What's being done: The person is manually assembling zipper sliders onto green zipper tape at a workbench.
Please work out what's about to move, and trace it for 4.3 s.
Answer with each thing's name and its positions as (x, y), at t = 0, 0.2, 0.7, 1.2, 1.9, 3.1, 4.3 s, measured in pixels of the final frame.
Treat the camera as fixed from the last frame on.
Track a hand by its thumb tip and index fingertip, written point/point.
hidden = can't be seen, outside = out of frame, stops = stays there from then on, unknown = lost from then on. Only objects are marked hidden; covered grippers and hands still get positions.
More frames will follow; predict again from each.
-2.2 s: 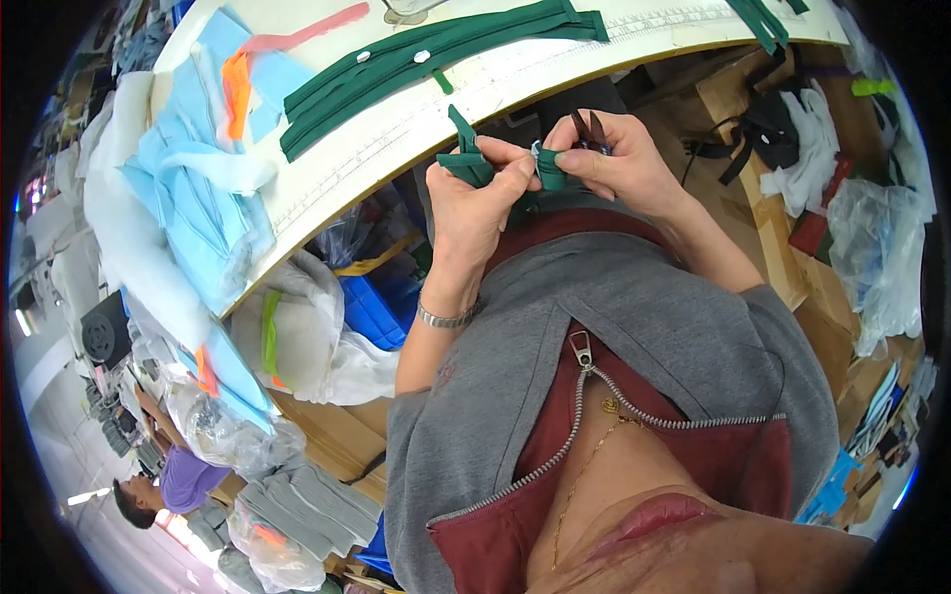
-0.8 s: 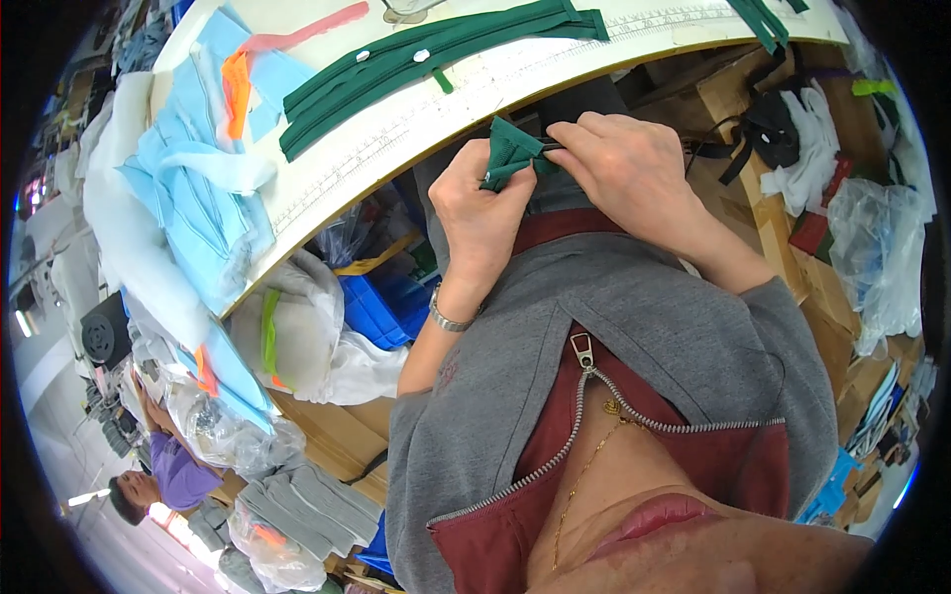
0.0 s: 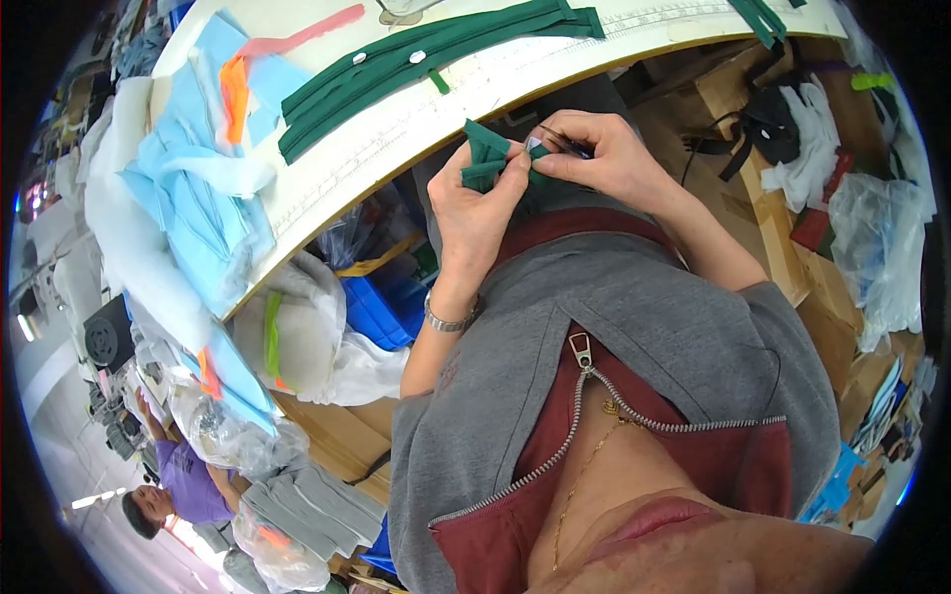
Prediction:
black thread snips: (568, 144) (568, 153) (576, 139) (548, 152) hidden (550, 163) (526, 166)
green zipper with silver slider: (538, 175) (538, 179) (541, 179) (530, 180) (523, 177) (527, 188) (519, 194)
pair of green zippers: (484, 157) (496, 155) (463, 154) (478, 159) (471, 172) (476, 161) (465, 167)
left hand: (523, 157)/(520, 153) (526, 161)/(517, 155) (512, 153)/(509, 159) (515, 158)/(509, 162) (504, 166)/(498, 170) (511, 159)/(509, 164) (500, 165)/(494, 167)
right hand: (544, 163)/(551, 154) (547, 168)/(557, 154) (546, 165)/(554, 152) (562, 170)/(573, 143) (547, 162)/(550, 163) (561, 179)/(574, 155) (537, 178)/(557, 166)

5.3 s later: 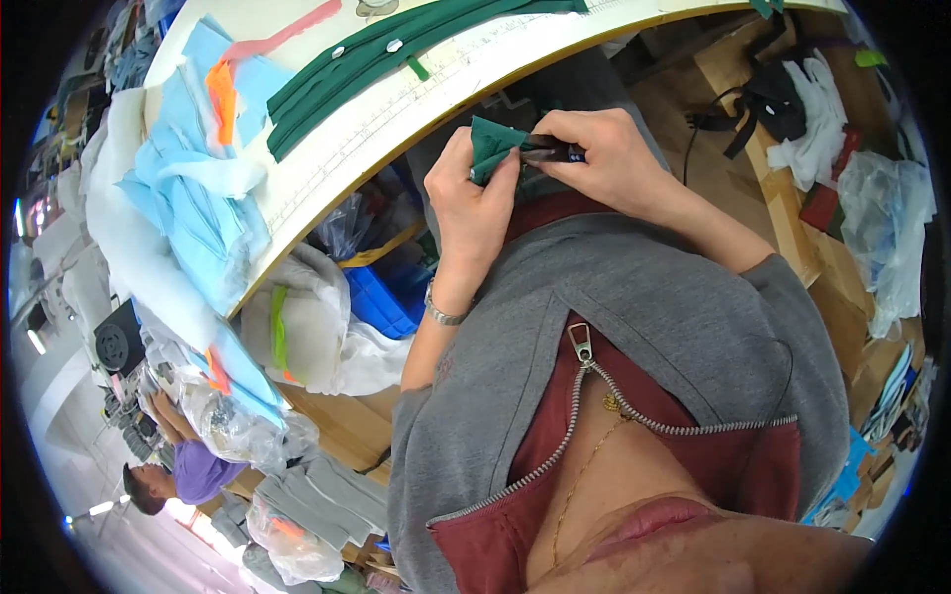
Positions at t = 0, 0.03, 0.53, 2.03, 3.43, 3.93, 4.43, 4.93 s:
black thread snips: (554, 150) (553, 153) (593, 172) (539, 149) (630, 75) outside outside (630, 80)
green zipper with silver slider: (528, 171) (526, 173) (531, 172) (527, 173) (407, 111) (369, 82) (387, 81) (387, 81)
pair of green zippers: (492, 150) (492, 151) (450, 158) (480, 154) (329, 213) (323, 227) (362, 221) (504, 162)
left hand: (512, 154)/(505, 146) (509, 154)/(501, 145) (485, 148)/(498, 156) (507, 156)/(506, 160) (251, 172)/(249, 170) (254, 168)/(253, 167) (297, 173)/(304, 156) (462, 34)/(480, 12)
right hand: (535, 166)/(540, 146) (534, 167)/(540, 146) (545, 180)/(555, 170) (557, 161)/(558, 145) (608, 115)/(608, 91) (519, 4)/outside outside (602, 78)/(591, 57)

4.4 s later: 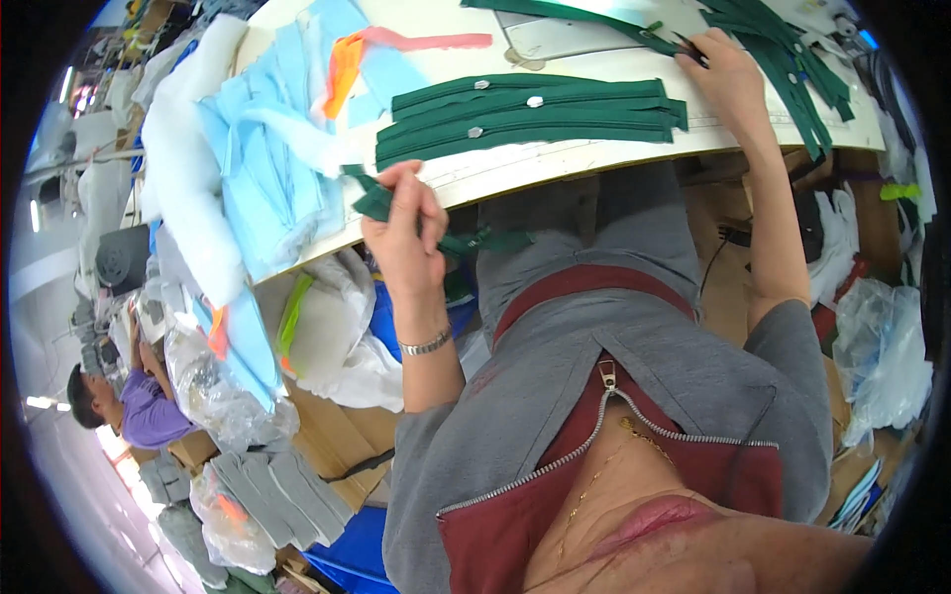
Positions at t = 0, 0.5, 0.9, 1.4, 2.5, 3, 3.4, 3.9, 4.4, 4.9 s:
black thread snips: (691, 50) (706, 198) (688, 214) (697, 205) (681, 195) (669, 190) (664, 209) (657, 226) (659, 219) (654, 235)
green zipper with silver slider: (587, 16) (606, 87) (571, 139) (549, 147) (628, 224) (644, 240) (629, 252) (624, 257) (628, 256) (618, 251)
pair of green zippers: (450, 242) (593, 234) (565, 193) (528, 195) (565, 198) (586, 207) (559, 188) (569, 193) (584, 209) (570, 207)
left hand: (407, 175)/(415, 163) (600, 119)/(612, 103) (514, 79)/(529, 54) (449, 92)/(461, 61) (610, 212)/(615, 187) (618, 219)/(623, 201) (607, 211)/(603, 194) (602, 203)/(608, 217) (613, 218)/(603, 208) (603, 224)/(599, 220)
right hand: (685, 54)/(691, 43) (685, 190)/(687, 173) (659, 239)/(651, 222) (669, 242)/(654, 201) (650, 201)/(640, 203) (641, 197)/(627, 192) (636, 218)/(630, 219) (626, 231)/(623, 234) (632, 222)/(632, 226) (627, 237)/(624, 231)

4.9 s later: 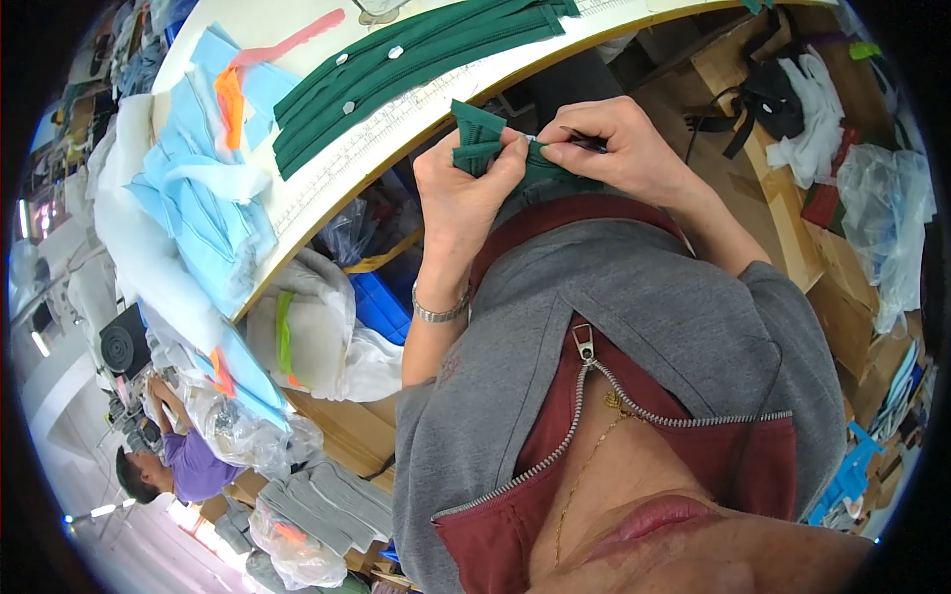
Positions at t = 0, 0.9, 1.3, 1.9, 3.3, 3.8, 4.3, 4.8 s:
black thread snips: (585, 141) (594, 146) (594, 126) (562, 114) (589, 126) (637, 51) (596, 116) (634, 124)
green zipper with silver slider: (550, 171) (531, 160) (534, 141) (517, 155) (526, 161) (531, 173) (518, 163) (439, 142)
pair of green zippers: (477, 141) (441, 158) (470, 144) (450, 140) (475, 145) (478, 154) (445, 151) (349, 212)
left hand: (520, 147)/(514, 145) (498, 137)/(497, 136) (521, 135)/(521, 119) (502, 124)/(502, 120) (524, 143)/(522, 138) (533, 168)/(531, 165) (502, 149)/(495, 140) (263, 184)/(259, 186)
right hand: (552, 152)/(550, 146) (554, 154)/(550, 142) (551, 125)/(549, 123) (554, 135)/(560, 99) (562, 131)/(562, 108) (606, 55)/(603, 63) (570, 136)/(554, 102) (621, 168)/(624, 157)

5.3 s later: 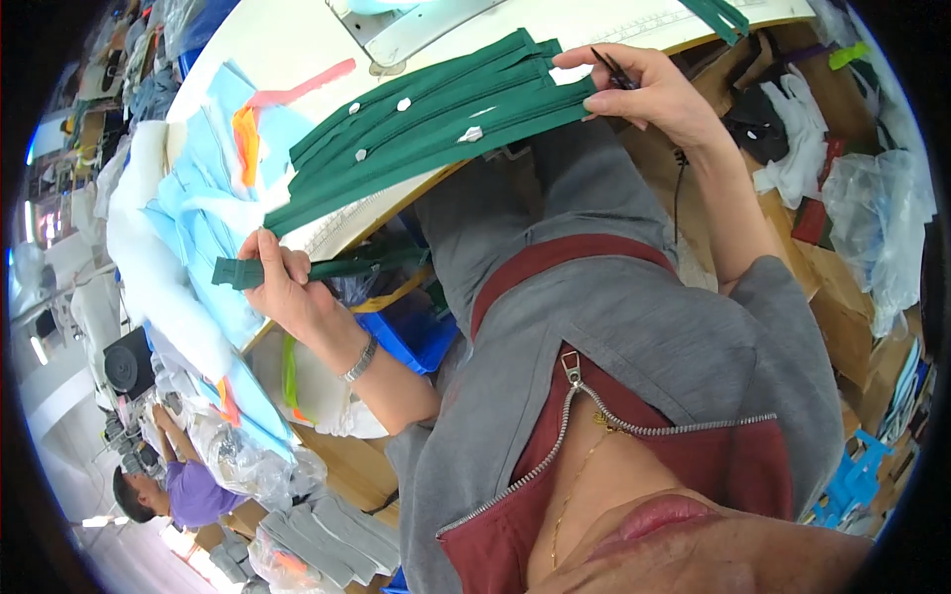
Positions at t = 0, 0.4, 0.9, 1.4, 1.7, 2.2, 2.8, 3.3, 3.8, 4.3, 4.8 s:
black thread snips: (614, 71) (592, 103) (555, 53) (561, 69) (554, 67) (557, 57) (573, 65) (546, 173) (554, 170) (584, 157) (589, 161)
green zipper with silver slider: (434, 150) (426, 156) (428, 172) (551, 114) (552, 110) (493, 112) (433, 100) stops
pair of green zippers: (339, 267) (343, 269) (294, 267) (414, 225) (513, 194) (467, 219) (461, 193) (499, 191) (505, 192) (529, 177) (534, 181)
left hand: (260, 232)/(262, 236) (277, 225)/(271, 223) (255, 237)/(243, 219) (385, 177)/(395, 149) (526, 198)/(523, 178) (440, 230)/(445, 212) (450, 165)/(454, 136) (475, 152)/(479, 126) (471, 152)/(487, 123) (471, 171)/(462, 148) (472, 178)/(464, 157)
right hand: (594, 107)/(561, 66) (577, 122)/(559, 105) (540, 63)/(527, 22) (551, 70)/(535, 43) (556, 73)/(534, 46) (563, 57)/(556, 39) (551, 56)/(545, 40) (514, 195)/(515, 186) (526, 191)/(531, 196) (555, 176)/(559, 185) (560, 182)/(563, 188)

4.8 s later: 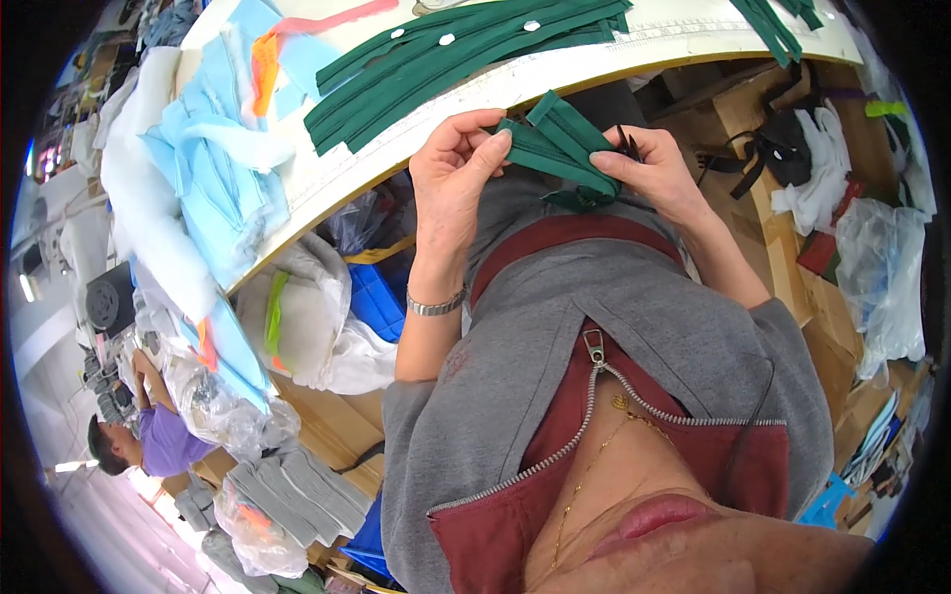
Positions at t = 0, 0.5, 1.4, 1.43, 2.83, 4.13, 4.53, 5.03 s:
black thread snips: (627, 144) (622, 165) (667, 167) (678, 173) (638, 130) (632, 146) (630, 155) (632, 155)
pair of green zippers: (569, 153) (556, 172) (560, 197) (571, 200) (611, 224) (607, 207) (608, 206) (579, 159)
left hand: (506, 138)/(500, 115) (518, 140)/(514, 113) (538, 170)/(564, 152) (533, 175)/(565, 160) (565, 126)/(554, 115) (562, 138)/(562, 139) (556, 142)/(574, 149) (571, 151)/(560, 131)
right hand: (595, 159)/(594, 166) (589, 178)/(601, 182) (619, 182)/(621, 165) (630, 180)/(633, 164) (601, 145)/(605, 147) (596, 158)/(587, 166) (594, 171)/(587, 178) (594, 157)/(585, 134)

